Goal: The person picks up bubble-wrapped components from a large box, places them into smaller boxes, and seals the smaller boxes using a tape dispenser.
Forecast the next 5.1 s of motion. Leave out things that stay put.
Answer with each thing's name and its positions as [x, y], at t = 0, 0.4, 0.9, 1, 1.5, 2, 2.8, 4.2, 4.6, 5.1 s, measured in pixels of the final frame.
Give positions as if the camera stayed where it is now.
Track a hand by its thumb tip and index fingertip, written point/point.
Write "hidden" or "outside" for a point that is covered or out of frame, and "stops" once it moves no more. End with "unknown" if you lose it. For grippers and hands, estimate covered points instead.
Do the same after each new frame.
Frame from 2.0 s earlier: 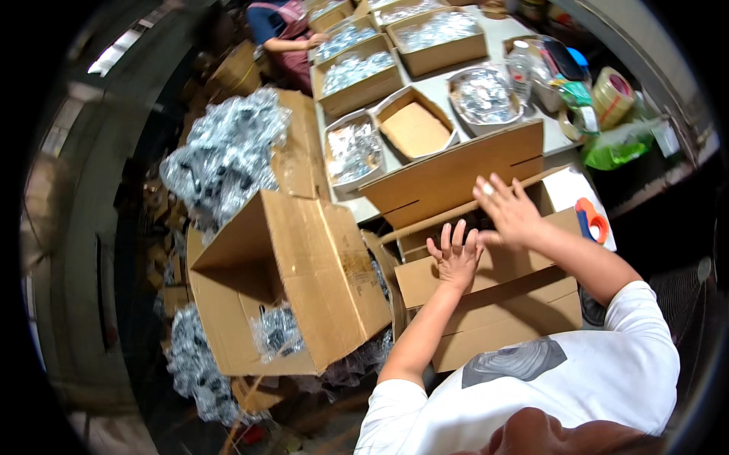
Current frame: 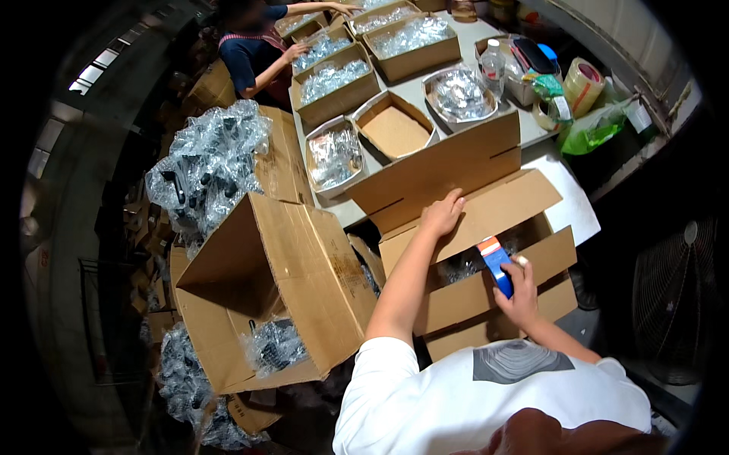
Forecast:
fold-up cardboard box: [478, 250] [477, 251] [483, 242] [480, 239] [475, 237] [466, 242] [478, 253] [497, 240] [499, 238] [503, 235]
blue and orange tape dispenser: [497, 264] [500, 259] [505, 265] [507, 279] [521, 308] [499, 205] [512, 222] [463, 234] [475, 241] [479, 241]
left hand: [455, 198]/[451, 190] [492, 306]/[488, 274] [490, 275]/[478, 237] [492, 275]/[475, 233] [505, 276]/[491, 236] [484, 297]/[455, 294] [450, 279]/[430, 287] [423, 249]/[439, 248] [430, 248]/[437, 246] [440, 248]/[439, 253]
right hand: [497, 287]/[505, 263] [505, 282]/[512, 257] [505, 290]/[511, 264] [511, 304]/[515, 279] [523, 285]/[521, 284] [477, 229]/[464, 211] [429, 223]/[426, 224] [485, 248]/[477, 225] [502, 247]/[474, 235] [506, 247]/[480, 236]

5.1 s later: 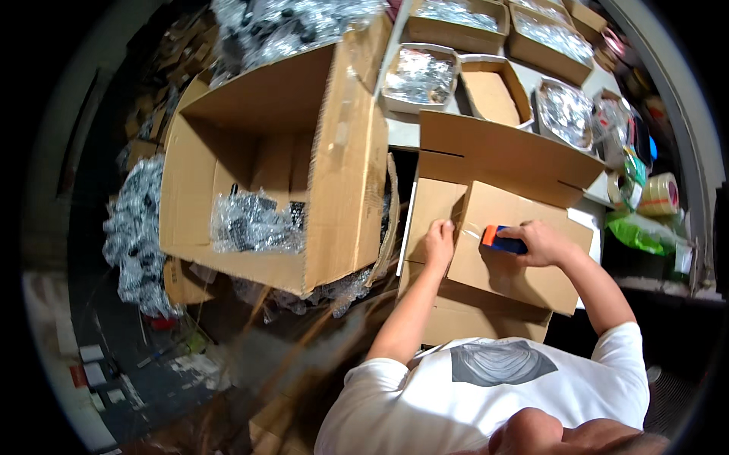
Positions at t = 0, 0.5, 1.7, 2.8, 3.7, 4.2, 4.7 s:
fold-up cardboard box: [518, 248] [518, 252] [504, 273] [494, 303] [500, 293] [473, 281] [404, 347]
blue and orange tape dispenser: [502, 240] [552, 257] [517, 258] [530, 292] [581, 260] [579, 277] [579, 277]
left hand: [456, 221]/[450, 225] [467, 188]/[462, 185] [535, 226]/[519, 231] [527, 269]/[516, 267] [536, 310]/[529, 284] [412, 268]/[425, 267] [364, 374]/[353, 346]
right hand: [523, 262]/[506, 237] [565, 278]/[565, 241] [527, 277]/[524, 269] [534, 294]/[534, 282] [574, 272]/[581, 272] [528, 265]/[520, 257] [454, 326]/[446, 299]

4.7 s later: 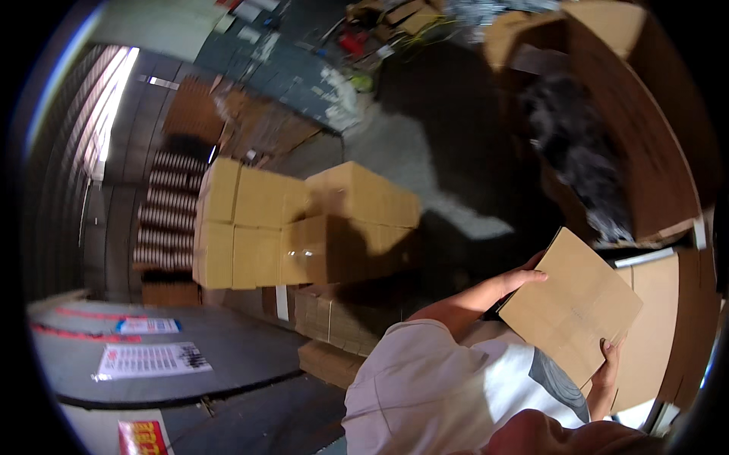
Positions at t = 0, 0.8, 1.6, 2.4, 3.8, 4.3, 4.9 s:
fold-up cardboard box: [572, 305] [315, 255] hidden hidden hidden hidden hidden
bubble-wrapped black component: hidden hidden hidden [603, 98] [700, 327] [667, 342] [670, 320]
bubble-wrapped black component: hidden hidden hidden [652, 131] [652, 131] [630, 140] [675, 105]
left hand: [544, 277]/[551, 251] [320, 282]/[328, 284] [563, 121]/[564, 93] [608, 124]/[616, 119] unknown
right hand: [607, 343]/[614, 323] [329, 191]/[338, 184] [590, 313]/[598, 310] [586, 345]/[590, 347] [684, 335]/[691, 332] [655, 312]/[667, 309] [633, 334]/[653, 335]

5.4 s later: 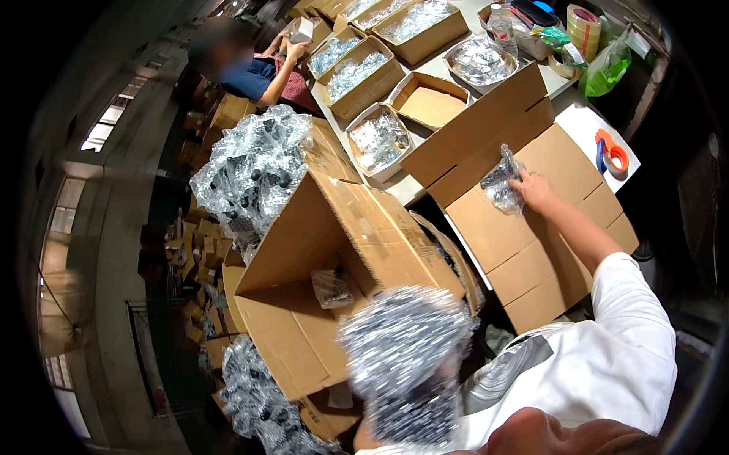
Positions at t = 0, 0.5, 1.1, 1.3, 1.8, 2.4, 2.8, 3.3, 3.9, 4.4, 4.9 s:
bubble-wrapped black component: [406, 364] [503, 219] [522, 207] [512, 224] [525, 214] [519, 224] [521, 224] [522, 207] [524, 222] stops
white cardboard tray: [481, 65] [481, 65] [481, 65] [481, 65] [481, 65] [477, 68] [474, 31] [571, 137] [575, 146] [572, 138] [470, 56]
bunch of bagged metal parts: [481, 61] [481, 61] [481, 61] [481, 61] [481, 61] [475, 64] [471, 28] [566, 148] [545, 175] stops
left hand: [412, 332]/[422, 316] [500, 191]/[491, 209] [503, 218]/[494, 203] [517, 230]/[491, 219] [555, 248]/[536, 223] [545, 252]/[528, 245] [553, 235]/[543, 223] [532, 230]/[514, 202] [563, 259]/[558, 234] [569, 259]/[559, 231] [569, 302]/[580, 272]
right hand: [524, 189]/[513, 183] [551, 232]/[545, 227] [550, 206]/[547, 199] [531, 217]/[522, 207] [538, 59]/[540, 62] [504, 80]/[502, 83] [524, 50]/[508, 44] [607, 173]/[606, 140] [595, 185]/[611, 163] [603, 175]/[615, 150] [492, 50]/[511, 57]

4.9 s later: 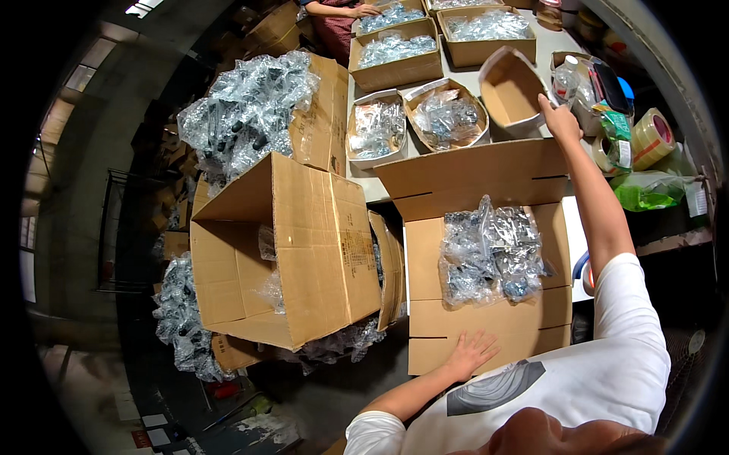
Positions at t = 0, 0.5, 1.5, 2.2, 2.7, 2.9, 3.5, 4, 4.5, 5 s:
blue and orange tape dispenser: [584, 273] [584, 273] [515, 253] [507, 283] [503, 281] [509, 282] [502, 330] [521, 344] [526, 218] [512, 243]
fold-up cardboard box: [490, 296] [492, 253] [489, 246] [495, 244] [491, 247] [493, 252] [486, 249] [490, 249] [473, 248] [472, 268]
white cardboard tray: [514, 91] [520, 107] stops
left hand: [474, 365]/[499, 346] [478, 268]/[474, 256] [489, 236]/[494, 231] [487, 192]/[479, 194] [482, 215]/[474, 203] [486, 297]/[489, 250] [486, 298]/[483, 245] [511, 294]/[509, 259] [484, 311]/[466, 296] [443, 287]/[460, 302]
right hand: [539, 98]/[557, 114] [516, 208]/[518, 164] [517, 282]/[537, 262] [496, 313]/[517, 294] [496, 307]/[513, 285] [501, 304]/[517, 278] [500, 342]/[511, 320] [508, 332]/[517, 322] [494, 245]/[485, 222] [425, 234]/[425, 229]

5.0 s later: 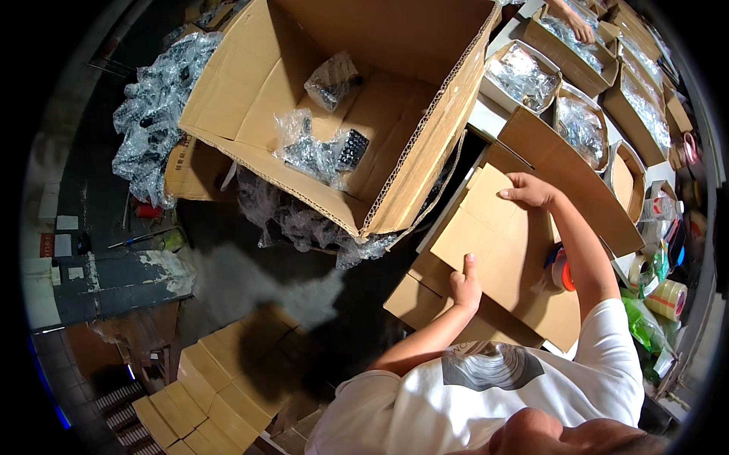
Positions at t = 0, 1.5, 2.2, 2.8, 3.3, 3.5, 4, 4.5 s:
blue and orange tape dispenser: [559, 268] [519, 251] [534, 271] [596, 316] [636, 364] stops
fold-up cardboard box: [507, 256] [534, 281] [535, 276] [530, 280] [519, 294] [517, 291] [498, 281] [509, 316]
left hand: [471, 252]/[467, 273] [472, 213]/[489, 231] [478, 231]/[469, 229] [511, 205]/[504, 196] [562, 253]/[546, 250] [553, 255]/[544, 253] [555, 252]/[538, 250] [546, 299]/[542, 296]
right hand: [499, 195]/[496, 189] [523, 280]/[539, 253] [539, 292]/[530, 260] [570, 330]/[578, 299] [526, 329]/[556, 327] [528, 328]/[547, 322] [546, 320]/[549, 323] [564, 331]/[561, 325]

